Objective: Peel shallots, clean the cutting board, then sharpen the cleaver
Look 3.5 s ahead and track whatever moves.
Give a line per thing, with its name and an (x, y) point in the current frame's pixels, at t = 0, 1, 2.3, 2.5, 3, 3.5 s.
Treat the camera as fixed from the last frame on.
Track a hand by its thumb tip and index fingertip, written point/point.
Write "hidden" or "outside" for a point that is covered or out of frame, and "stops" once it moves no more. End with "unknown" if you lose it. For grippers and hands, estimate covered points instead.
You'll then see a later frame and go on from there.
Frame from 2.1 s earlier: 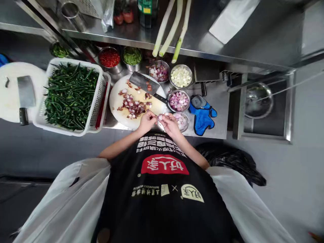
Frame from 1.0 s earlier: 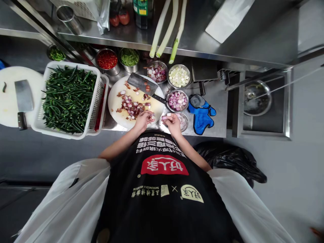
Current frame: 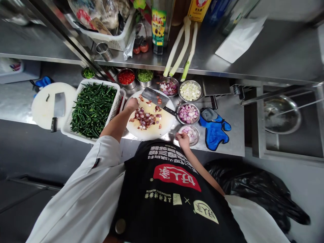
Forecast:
left hand: (139, 107)/(139, 105) (164, 129)/(164, 125) (164, 129)/(164, 127) (164, 130)/(164, 128) (163, 128)/(163, 126) (166, 128)/(162, 126)
right hand: (175, 133)/(179, 134) (167, 127)/(171, 126) (164, 127)/(169, 126) stops

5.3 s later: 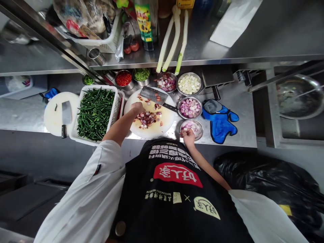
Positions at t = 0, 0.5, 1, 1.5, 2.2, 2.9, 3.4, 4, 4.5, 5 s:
small purple shallot: hidden (156, 113) (164, 124) (164, 125) (166, 124) (170, 126) hidden hidden hidden hidden
left hand: (146, 109)/(142, 106) (159, 117)/(157, 112) (164, 125)/(163, 123) (163, 124)/(162, 123) (166, 126)/(165, 123) (164, 125)/(162, 124) (160, 88)/(159, 91) (144, 110)/(142, 107) (164, 121)/(160, 121) (164, 126)/(162, 124)
right hand: (181, 129)/(184, 130) (170, 123)/(174, 120) (165, 123)/(170, 120) (165, 125)/(169, 121) (164, 125)/(168, 123) (170, 123)/(173, 123) unknown

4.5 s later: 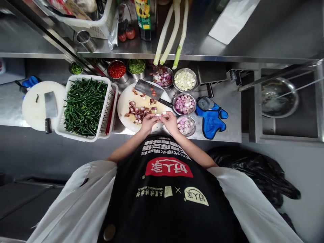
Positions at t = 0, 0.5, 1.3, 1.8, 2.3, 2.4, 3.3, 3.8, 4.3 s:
small purple shallot: (158, 116) (159, 121) (162, 122) (184, 129) hidden hidden hidden hidden hidden
small purple shallot: hidden hidden hidden hidden hidden (140, 102) (160, 122) (162, 122) (164, 123)
left hand: (159, 116)/(155, 116) (159, 121)/(157, 120) (160, 122)/(157, 122) (152, 87)/(149, 89) (143, 109)/(141, 106) (145, 106)/(142, 105) (161, 122)/(159, 120) (163, 123)/(159, 120) (163, 125)/(163, 122)
right hand: (159, 117)/(163, 114) (159, 120)/(164, 117) (161, 120)/(164, 118) (180, 126)/(186, 127) (176, 124)/(181, 124) (173, 124)/(177, 123) (161, 120)/(165, 118) (161, 120)/(165, 119) (162, 123)/(166, 120)

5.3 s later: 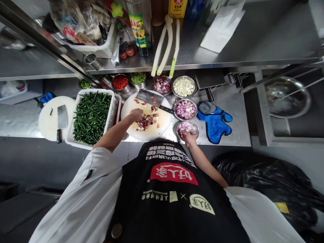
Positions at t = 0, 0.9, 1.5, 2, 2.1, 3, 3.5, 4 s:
left hand: (142, 116)/(142, 113) (167, 124)/(165, 128) (164, 128)/(163, 127) (165, 128)/(164, 127) (165, 128)/(164, 127) (164, 129)/(163, 130) (163, 130)/(162, 130) (164, 127)/(162, 128)
right hand: (180, 130)/(187, 131) (164, 127)/(169, 124) (164, 126)/(170, 123) (164, 125)/(169, 123) (165, 125)/(170, 123) (164, 127)/(170, 124) (165, 126)/(169, 124) (167, 125)/(170, 123)

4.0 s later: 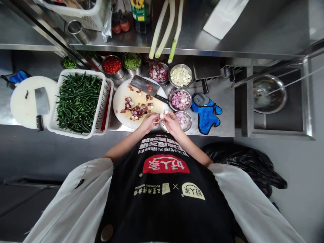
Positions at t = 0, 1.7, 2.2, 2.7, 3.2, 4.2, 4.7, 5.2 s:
small purple shallot: (162, 116) (178, 124) hidden hidden hidden hidden hidden hidden
left hand: (160, 115)/(157, 117) (149, 84)/(147, 83) (132, 105)/(133, 102) (162, 117)/(158, 116) (162, 118)/(159, 117) (160, 120)/(161, 117) (154, 115)/(152, 115) (130, 98)/(127, 98)
right hand: (162, 114)/(165, 113) (178, 122)/(183, 124) (168, 121)/(172, 121) (160, 116)/(164, 114) (161, 116)/(165, 114) (161, 117)/(165, 116) (165, 120)/(168, 117) (175, 121)/(177, 120)

